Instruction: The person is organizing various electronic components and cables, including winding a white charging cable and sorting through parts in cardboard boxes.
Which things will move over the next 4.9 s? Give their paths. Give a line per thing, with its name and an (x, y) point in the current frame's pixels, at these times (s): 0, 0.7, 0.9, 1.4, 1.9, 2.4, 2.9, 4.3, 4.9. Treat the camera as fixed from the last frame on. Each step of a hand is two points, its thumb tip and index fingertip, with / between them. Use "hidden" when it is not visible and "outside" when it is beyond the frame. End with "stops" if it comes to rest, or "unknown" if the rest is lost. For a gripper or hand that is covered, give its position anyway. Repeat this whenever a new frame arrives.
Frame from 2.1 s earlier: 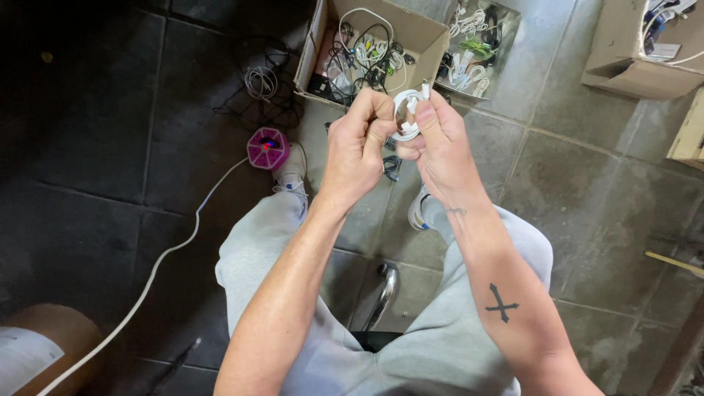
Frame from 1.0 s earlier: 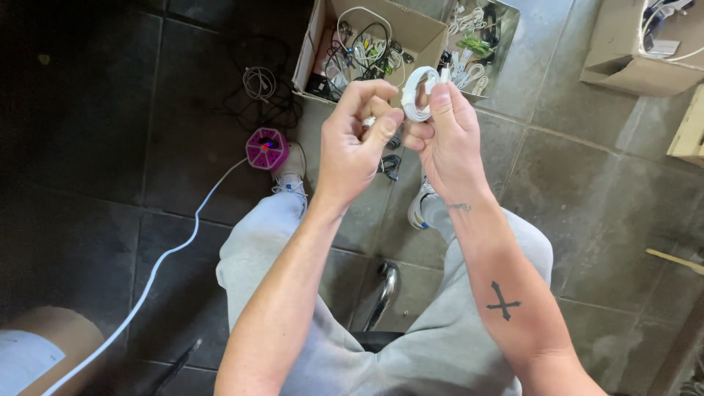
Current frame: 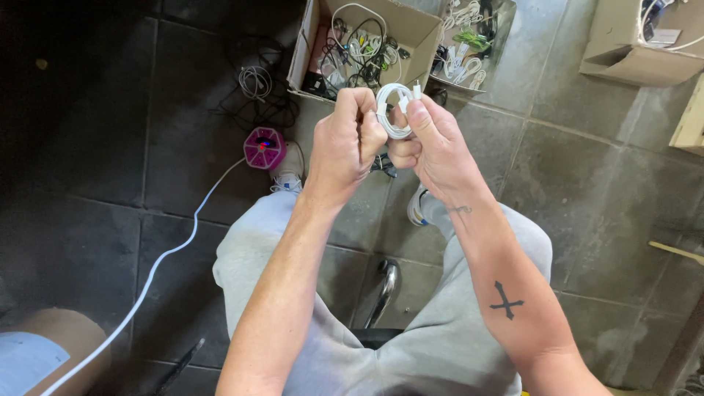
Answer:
white charging cable: (396, 110) (394, 115) (387, 119) (402, 112) (385, 132) (395, 127) (392, 105) stops
white paper cable tie: (381, 109) (371, 111) (362, 111) (372, 150) (362, 109) (321, 122) (351, 105) (350, 101) (344, 99)
left hand: (372, 113)/(371, 114) (362, 108)/(369, 105) (356, 103)/(363, 98) (387, 118)/(395, 115) (359, 99)/(356, 115) (315, 112)/(292, 122) (380, 117)/(369, 103) (380, 105)/(373, 97) (375, 102)/(374, 107)
right hand: (416, 102)/(405, 123) (410, 105)/(402, 126) (403, 102)/(395, 124) (413, 110)/(408, 124) (390, 139)/(397, 145) (403, 124)/(407, 145) (389, 121)/(388, 113) (393, 123)/(389, 112) (386, 130)/(380, 119)

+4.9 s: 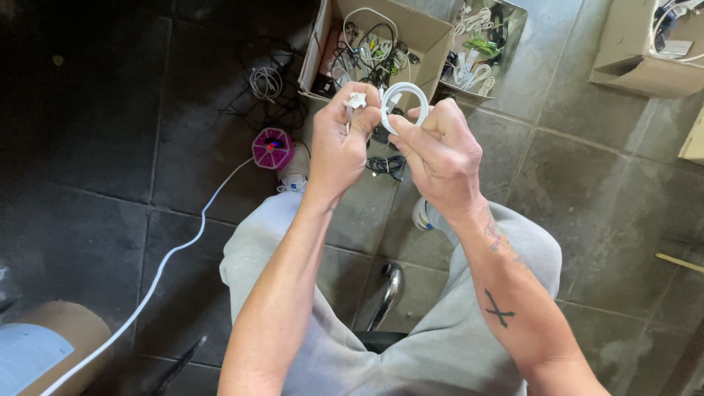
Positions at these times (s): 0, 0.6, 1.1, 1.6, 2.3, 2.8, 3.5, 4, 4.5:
white charging cable: (404, 108) (401, 111) (401, 94) (399, 92) (392, 103) (390, 101) (440, 71) (497, 49) (495, 65)
white paper cable tie: (355, 101) (374, 123) (357, 111) (363, 101) (363, 104) (365, 107) (392, 140) (361, 125) hidden
left hand: (385, 105)/(384, 109) (380, 115)/(384, 125) (378, 124)/(373, 127) (394, 105)/(383, 111) (391, 103)/(395, 121) (380, 119)/(383, 125) (401, 134)/(399, 139) (369, 110)/(374, 118) outside
right hand: (395, 132)/(390, 122) (397, 128)/(398, 134) (412, 110)/(403, 119) (399, 118)/(391, 117) (403, 118)/(394, 136) (393, 117)/(400, 123) (462, 96)/(437, 100) (519, 71)/(493, 78) (516, 83)/(496, 93)

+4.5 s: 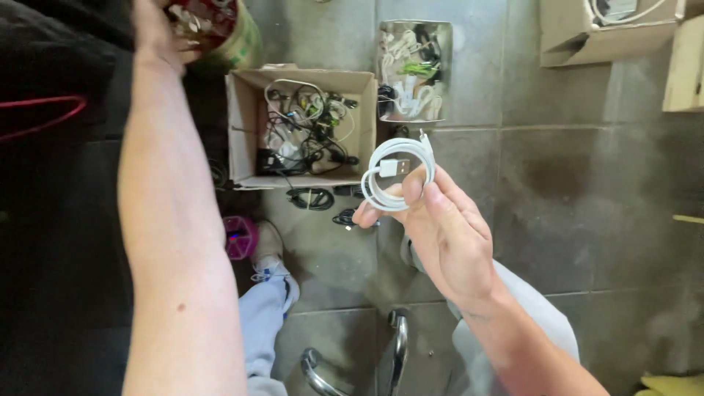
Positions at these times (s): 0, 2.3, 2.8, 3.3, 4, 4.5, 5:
white charging cable: (397, 173) (325, 249) (279, 286) (289, 266) (281, 223) (269, 228) (263, 223)
left hand: outside (64, 267)/(61, 283) (268, 275)/(253, 280) (283, 271)/(274, 258) (189, 294)/(190, 279) (209, 269)/(212, 258) (231, 241)/(229, 224)
right hand: (428, 189)/(408, 206) (510, 152)/(487, 116) (300, 238)/(284, 217) (279, 221)/(280, 211) (275, 229)/(277, 224) (263, 236)/(262, 229) (262, 227)/(256, 223)

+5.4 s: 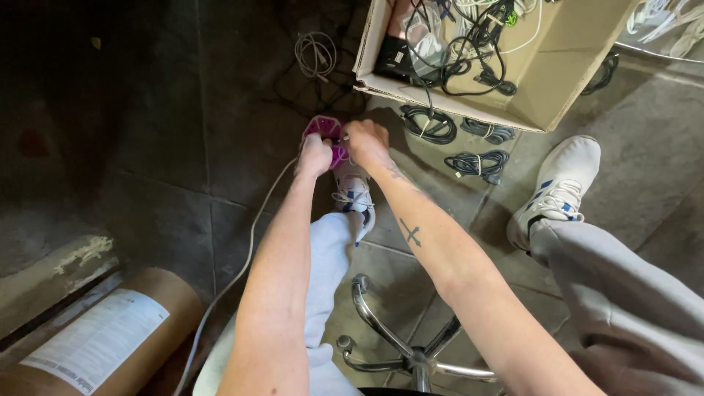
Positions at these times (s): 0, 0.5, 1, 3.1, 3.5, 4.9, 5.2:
white charging cable: (345, 139) (357, 138) (374, 177) (364, 332) (410, 362) (451, 298) (422, 314)
pink USB charging hub: (326, 140) (340, 137) (345, 172) (340, 150) stops
left hand: (327, 139)/(326, 138) (331, 140)/(325, 128) (328, 171)/(338, 142) unknown
right hand: (350, 144)/(346, 135) (357, 148)/(355, 136) (376, 174)/(374, 162) (343, 332)/(337, 326) (392, 352)/(375, 341) (446, 303)/(448, 310) (443, 309)/(445, 315)

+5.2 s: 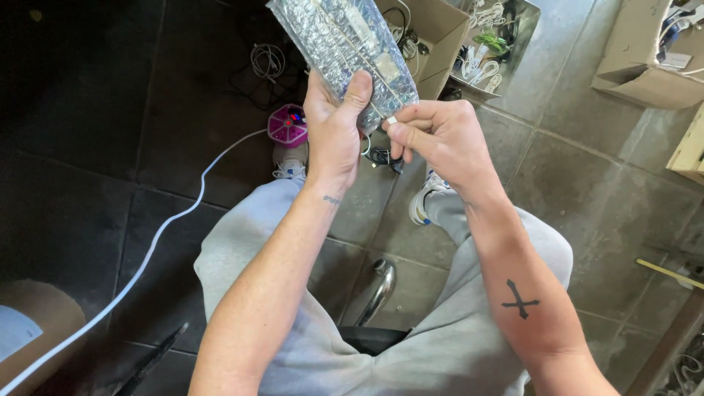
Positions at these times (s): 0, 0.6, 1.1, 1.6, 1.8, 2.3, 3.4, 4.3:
white charging cable: (374, 137) (377, 139) (315, 136) (322, 144) (333, 151) (336, 147) (336, 149) (337, 133)
bubble-wrapped phone: (347, 55) (346, 56) (345, 62) (402, 57) (467, 75) (476, 76) (470, 78) (508, 63)
left hand: (363, 75)/(347, 51) (368, 77)/(349, 58) (367, 79)/(346, 63) (417, 93)/(404, 70) (452, 125)/(436, 81) (457, 125)/(449, 74) (454, 118)/(448, 98) (470, 132)/(455, 128)
right hand: (386, 127)/(387, 137) (391, 126)/(391, 134) (391, 122)/(394, 130) (467, 75)/(445, 62) (459, 74)/(451, 54) (455, 84)/(458, 62) (453, 82)/(458, 65) (558, 48)/(511, 27)

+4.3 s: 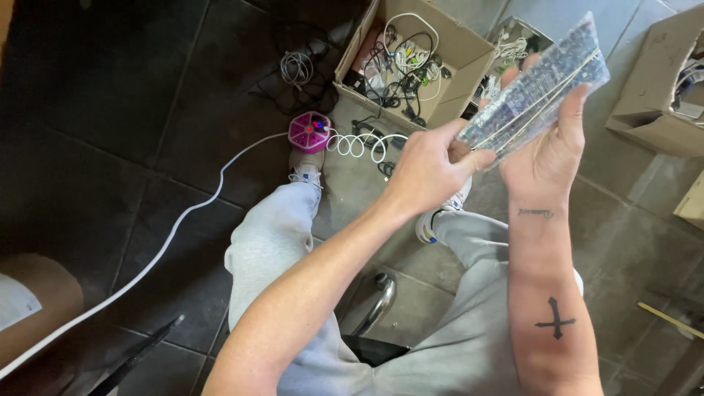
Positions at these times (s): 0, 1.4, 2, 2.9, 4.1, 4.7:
white charging cable: (361, 144) (378, 156) (370, 157) (357, 146) (393, 157) (396, 156)
bubble-wrapped phone: (532, 97) (570, 151) (571, 131) (529, 75) (608, 149) (580, 152)
left hand: (490, 157)/(475, 152) (505, 194)/(500, 191) (492, 180)/(498, 173) (487, 144)/(468, 144) (512, 207)/(512, 204) (516, 192)/(510, 193)
right hand: (581, 88)/(537, 64) (592, 123)/(533, 76) (586, 104)/(533, 67) (555, 85)/(528, 63) (568, 148)/(558, 89) (531, 196)/(501, 96)

